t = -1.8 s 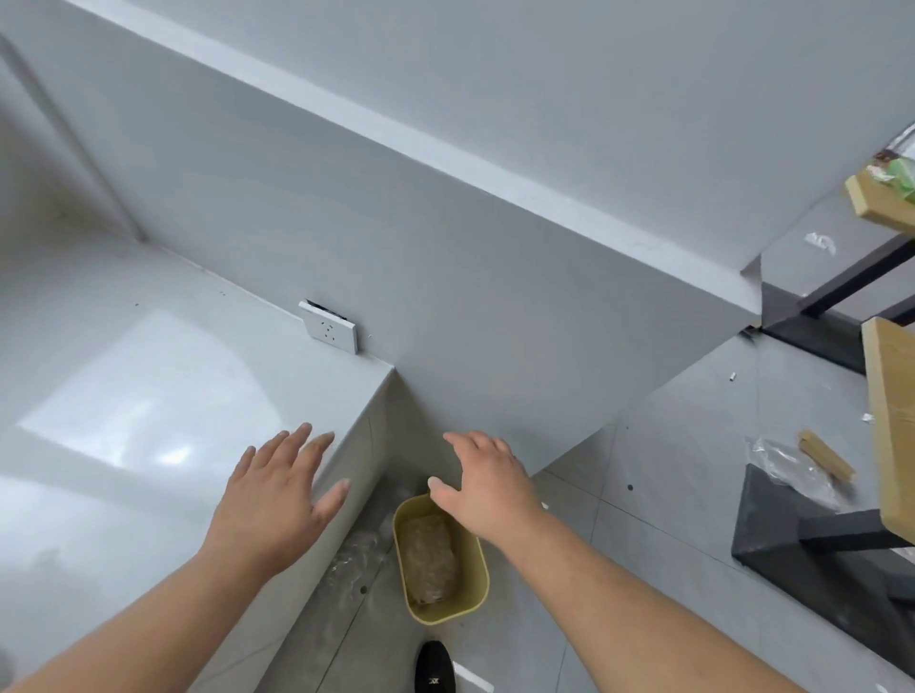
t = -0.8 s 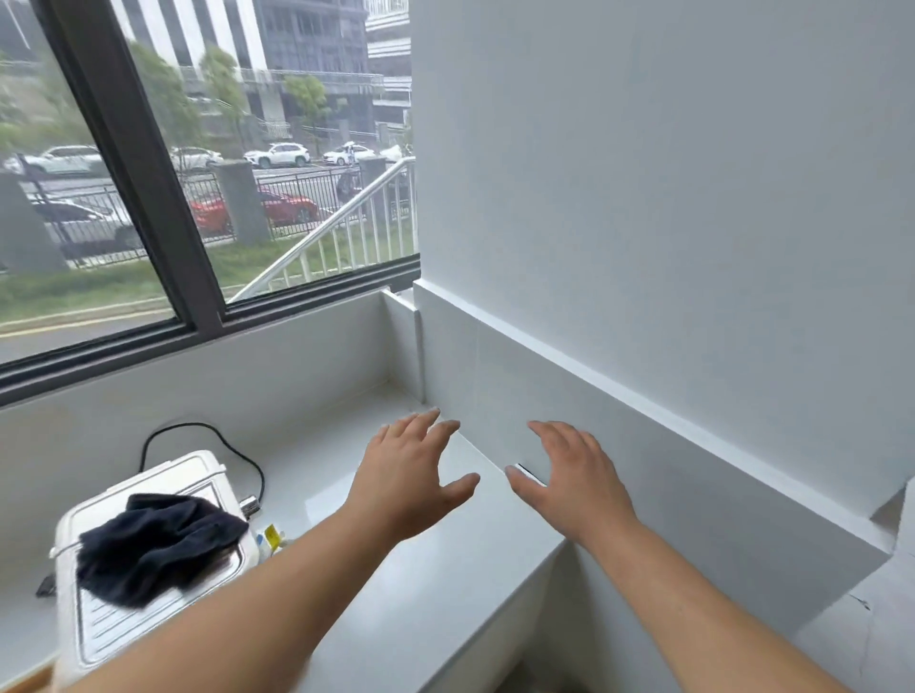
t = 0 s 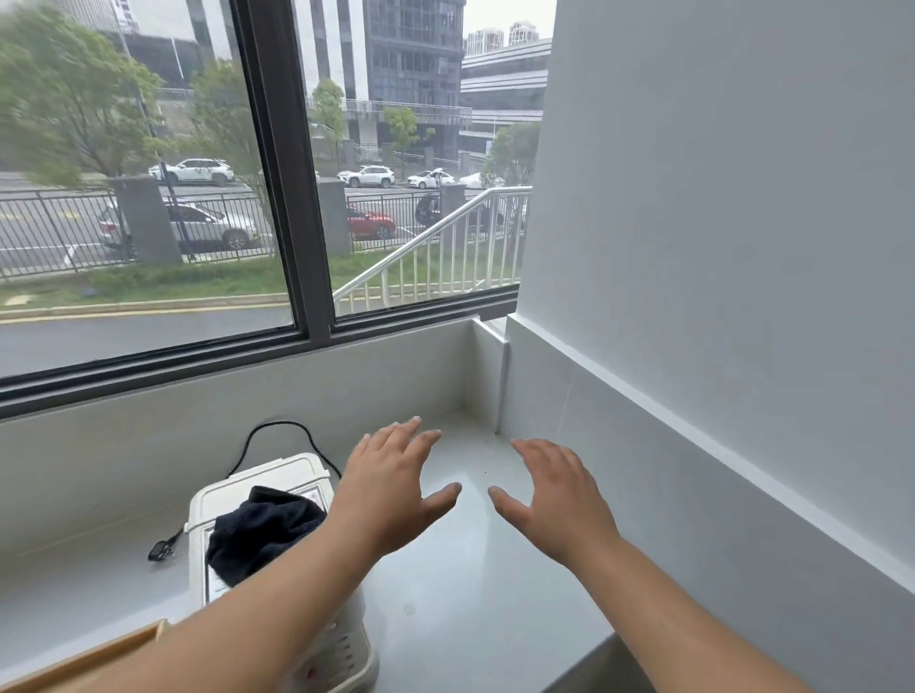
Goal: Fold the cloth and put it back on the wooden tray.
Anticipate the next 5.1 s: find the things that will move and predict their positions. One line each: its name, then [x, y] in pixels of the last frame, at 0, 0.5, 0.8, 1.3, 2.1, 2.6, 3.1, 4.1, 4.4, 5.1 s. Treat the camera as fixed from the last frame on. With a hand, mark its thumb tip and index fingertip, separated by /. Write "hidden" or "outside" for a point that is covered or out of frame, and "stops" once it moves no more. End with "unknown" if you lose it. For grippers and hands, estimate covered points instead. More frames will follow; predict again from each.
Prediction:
dark navy cloth: [260, 532] [260, 532] [260, 532] [260, 532] [261, 540] [274, 504] [247, 464] [195, 488] [207, 494] [69, 524]
left hand: [456, 482]/[434, 429] [343, 464]/[331, 407] [273, 467]/[265, 412] [206, 510]/[205, 452] [217, 544]/[215, 531] [234, 484]/[220, 473] [243, 457]/[240, 459] [139, 428]/[160, 457] [153, 432]/[165, 473] outside/[2, 508]
right hand: [496, 484]/[516, 437] [384, 458]/[414, 405] [313, 466]/[354, 411] [235, 504]/[278, 441] [272, 528]/[282, 514] [276, 422]/[286, 427] [259, 373]/[267, 381] [201, 445]/[212, 453] [167, 433]/[194, 436] [84, 418]/[110, 429]

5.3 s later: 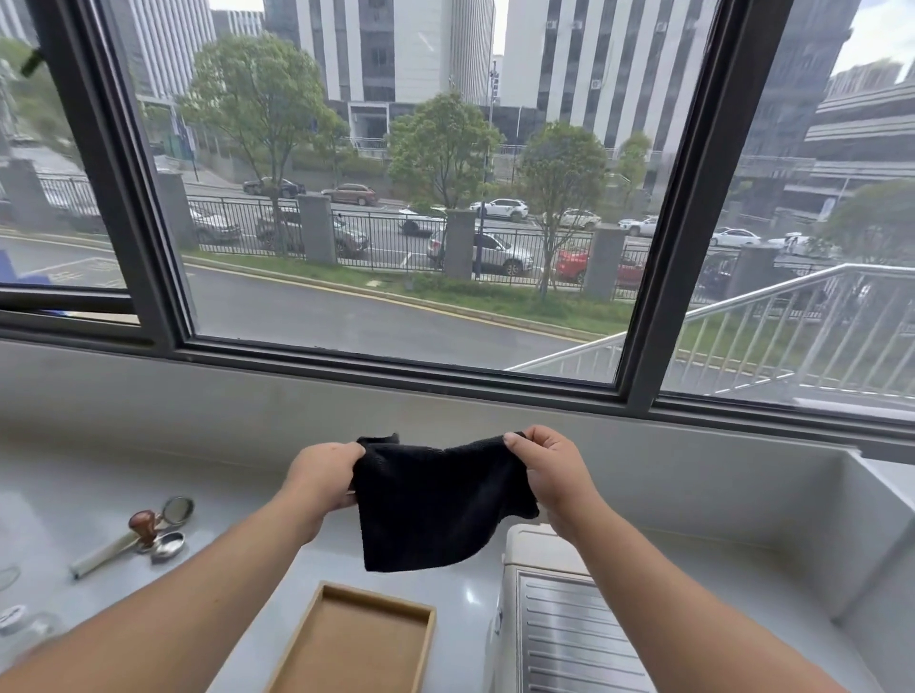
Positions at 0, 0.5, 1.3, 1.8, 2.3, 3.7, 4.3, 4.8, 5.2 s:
dark navy cloth: [436, 502] [409, 458] [365, 455] [361, 463] [341, 500] [385, 465] [372, 505] [358, 577] [349, 620]
left hand: [355, 456]/[367, 466] [340, 430]/[344, 424] [315, 413]/[312, 400] [308, 420]/[304, 421] [307, 443]/[305, 446] [359, 453]/[369, 470] [348, 488]/[348, 483] [325, 570]/[332, 554] [318, 613]/[322, 597]
right hand: [504, 438]/[516, 455] [487, 438]/[508, 447] [454, 464]/[464, 428] [452, 454]/[453, 460] [419, 463]/[416, 474] [403, 450]/[397, 426] [402, 500]/[395, 477] [389, 580]/[383, 554] [379, 623]/[377, 600]

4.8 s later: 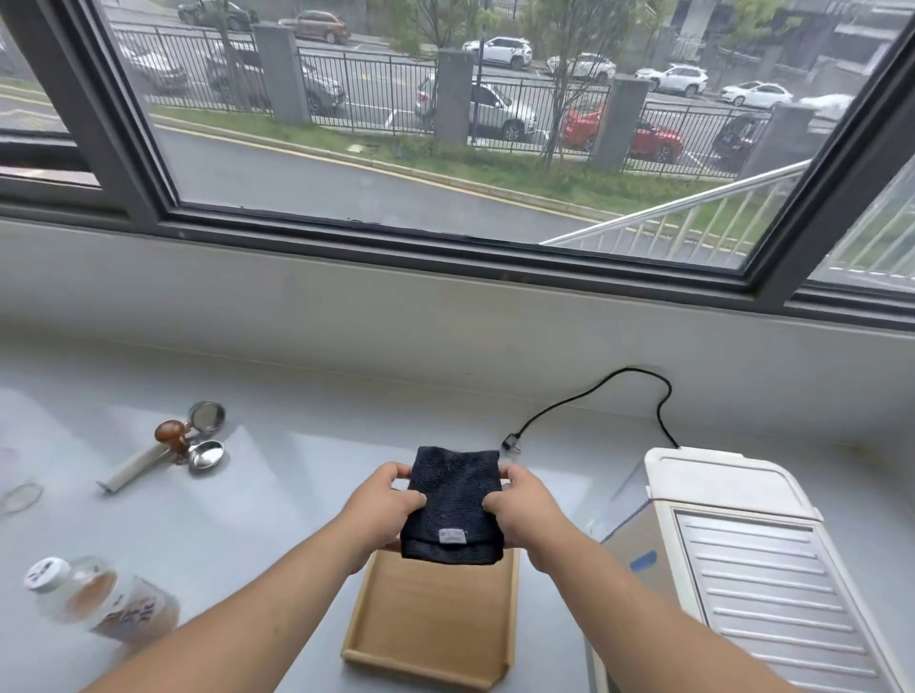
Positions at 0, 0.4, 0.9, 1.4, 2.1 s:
dark navy cloth: [455, 504] [441, 542] [434, 564] stops
left hand: [416, 499]/[420, 480] [406, 537]/[408, 520] [406, 553]/[402, 538] [405, 560]/[400, 541] [419, 627]/[438, 582]
right hand: [494, 508]/[480, 478] [478, 546]/[469, 520] [467, 569]/[457, 544] [465, 574]/[465, 550] [468, 625]/[444, 580]

